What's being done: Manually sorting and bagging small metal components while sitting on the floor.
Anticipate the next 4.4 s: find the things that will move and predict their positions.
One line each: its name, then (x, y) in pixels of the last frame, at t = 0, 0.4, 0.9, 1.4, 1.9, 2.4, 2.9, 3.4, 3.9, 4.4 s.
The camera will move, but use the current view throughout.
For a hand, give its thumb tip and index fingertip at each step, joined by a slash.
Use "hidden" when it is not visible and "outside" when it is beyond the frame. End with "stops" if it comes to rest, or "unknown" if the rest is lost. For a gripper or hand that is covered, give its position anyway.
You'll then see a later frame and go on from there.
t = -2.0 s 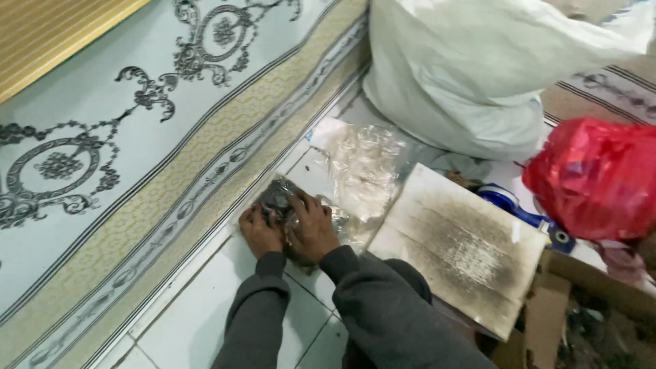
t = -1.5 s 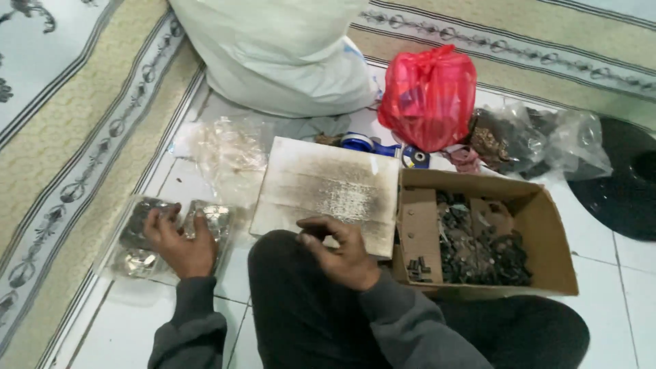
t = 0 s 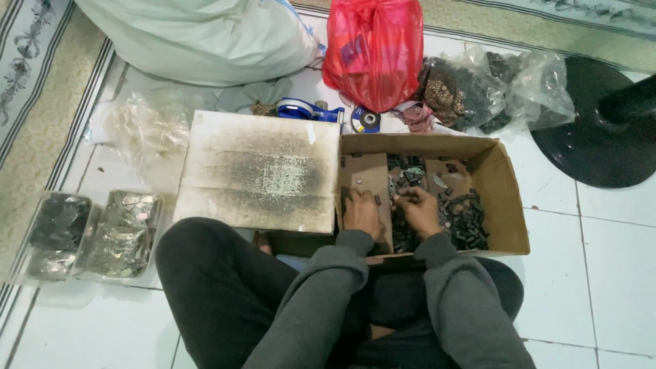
small black metal component: hidden hidden (364, 198) (359, 194) (365, 193) (368, 196) (367, 200) (366, 200) (366, 200) (337, 179)
left hand: (375, 197)/(366, 192) (375, 204)/(379, 192) (364, 195)/(364, 189) (358, 196)/(358, 191) (360, 197)/(358, 191) (361, 197)/(361, 191) (362, 203)/(362, 197) (362, 202)/(362, 197) (361, 203)/(361, 198) (328, 183)/(328, 176)
right hand: (393, 196)/(399, 193) (411, 188)/(411, 187) (424, 210)/(428, 213) (379, 193)/(382, 187) (372, 196)/(375, 189) (373, 199)/(375, 193) (369, 205)/(370, 199) (366, 206)/(369, 198) (367, 208)/(371, 199) (344, 182)/(343, 176)

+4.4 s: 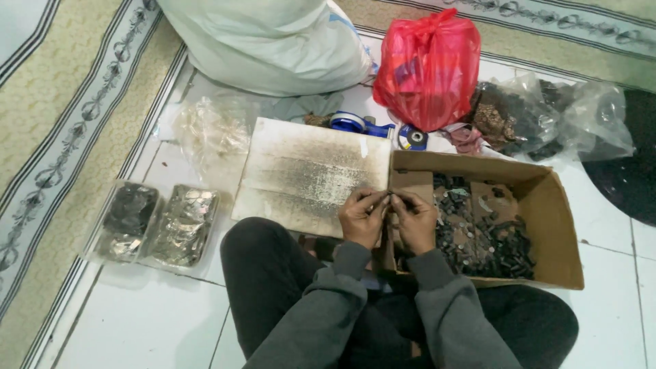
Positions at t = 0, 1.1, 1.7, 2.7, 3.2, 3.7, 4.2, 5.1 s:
small black metal component: (390, 194) (290, 147) (288, 140) stops
small black metal component: hidden hidden hidden hidden hidden (426, 206) (417, 189) (410, 205)
left hand: (383, 196)/(384, 190) (284, 154)/(280, 148) (390, 195)/(391, 188) (414, 220)/(411, 217) (422, 221)/(419, 217) (430, 207)/(430, 201) (417, 192)/(415, 186) (405, 205)/(407, 200)
right hand: (397, 197)/(395, 191) (292, 165)/(299, 158) (437, 180)/(442, 175) (453, 214)/(455, 212) (446, 220)/(453, 214) (450, 213)/(453, 208) (434, 192)/(439, 185) (415, 209)/(414, 205)

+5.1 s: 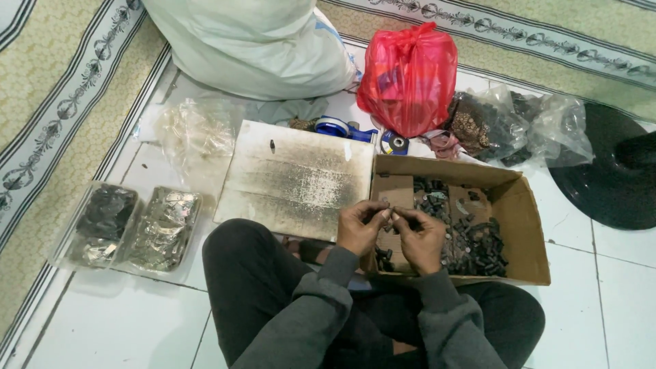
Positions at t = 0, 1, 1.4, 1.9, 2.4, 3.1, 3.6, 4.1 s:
small black metal component: (391, 209) (395, 213) (389, 204) (351, 187) (354, 193) (325, 171) (281, 148) (277, 146)
left hand: (386, 209)/(387, 204) (392, 213)/(393, 207) (385, 205)/(386, 199) (340, 190)/(344, 183) (345, 193)/(348, 189) (322, 174)/(316, 167) (276, 158)/(271, 155) (275, 164)/(270, 160)
right hand: (395, 213)/(395, 209) (395, 220)/(401, 211) (394, 205)/(393, 201) (354, 190)/(356, 184) (357, 193)/(359, 192) (331, 176)/(332, 168) (293, 155)/(292, 132) (295, 160)/(292, 136)

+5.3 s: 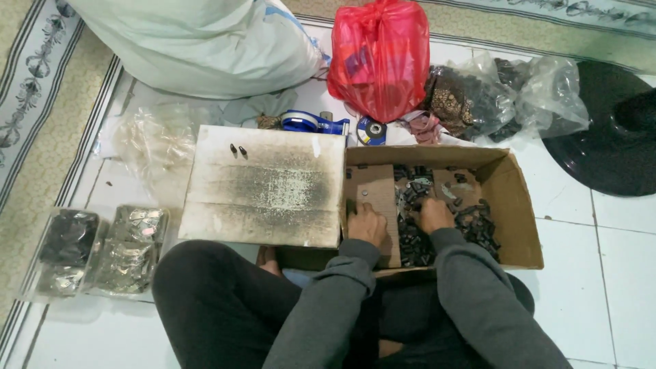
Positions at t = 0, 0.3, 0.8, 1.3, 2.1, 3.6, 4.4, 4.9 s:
small black metal component: hidden hidden (385, 210) (379, 195) (367, 203) (312, 180) (252, 154) (252, 151)
left hand: (377, 220)/(372, 225) (381, 218)/(378, 216) (385, 214)/(385, 206) (379, 199)/(380, 192) (363, 204)/(358, 201) (303, 184)/(299, 178) (250, 166)/(247, 161) (247, 174)/(244, 168)
right hand: (417, 215)/(422, 212) (423, 210)/(430, 209) (421, 213)/(426, 210) (406, 195)/(409, 191) (371, 207)/(372, 202) (317, 186)/(319, 177) (264, 157)/(261, 137) (269, 161)/(265, 140)

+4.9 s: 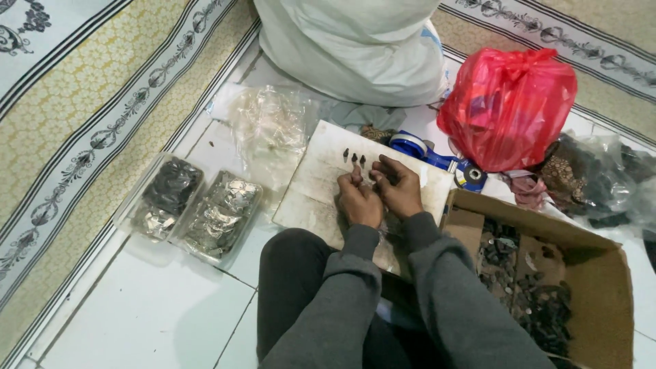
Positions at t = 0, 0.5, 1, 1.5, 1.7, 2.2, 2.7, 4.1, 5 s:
small black metal component: hidden hidden hidden hidden (466, 255) (471, 255) (468, 265) (459, 268) (442, 244)
left hand: (358, 184)/(358, 177) (460, 261)/(466, 252) (440, 272)/(440, 280) (454, 267)/(451, 264) (479, 265)/(474, 257) (477, 262)/(474, 251) (466, 272)/(459, 258) (458, 274)/(456, 266) (439, 244)/(438, 236)
right hand: (377, 177)/(379, 156) (501, 257)/(506, 252) (493, 281)/(498, 279) (497, 276)/(502, 273) (499, 271)/(505, 269) (508, 268)/(507, 261) (485, 268)/(486, 261) (463, 273)/(461, 267) (445, 250)/(446, 243)

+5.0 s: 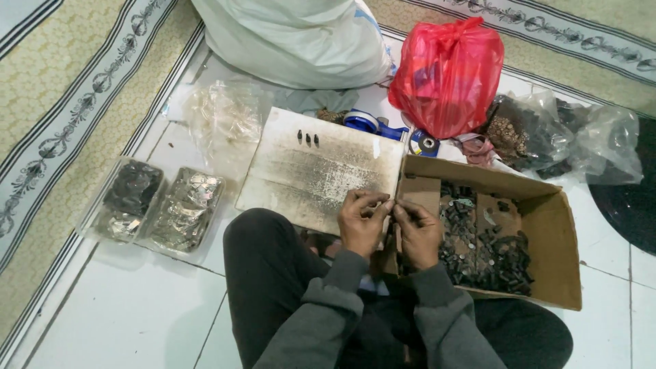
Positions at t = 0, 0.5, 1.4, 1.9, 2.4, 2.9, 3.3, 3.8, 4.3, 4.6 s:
small black metal component: (393, 202) (335, 161) (322, 144) stops
small black metal component: hidden hidden hidden hidden hidden hidden (423, 219) (411, 201) (405, 203) (401, 205)
left hand: (388, 201)/(386, 194) (328, 167)/(325, 156) (319, 157)/(315, 156) (417, 215)/(418, 212) (414, 252)/(411, 262) (424, 247)/(420, 252) (426, 234)/(426, 228) (412, 205)/(410, 198) (405, 207)/(400, 201) (404, 205)/(396, 202)
right hand: (397, 208)/(398, 201) (345, 164)/(343, 153) (334, 153)/(335, 141) (433, 204)/(435, 198) (407, 222)/(402, 217) (411, 215)/(415, 209) (424, 214)/(427, 209) (432, 213)/(438, 207) (417, 210)/(421, 207) (408, 212)/(412, 208)

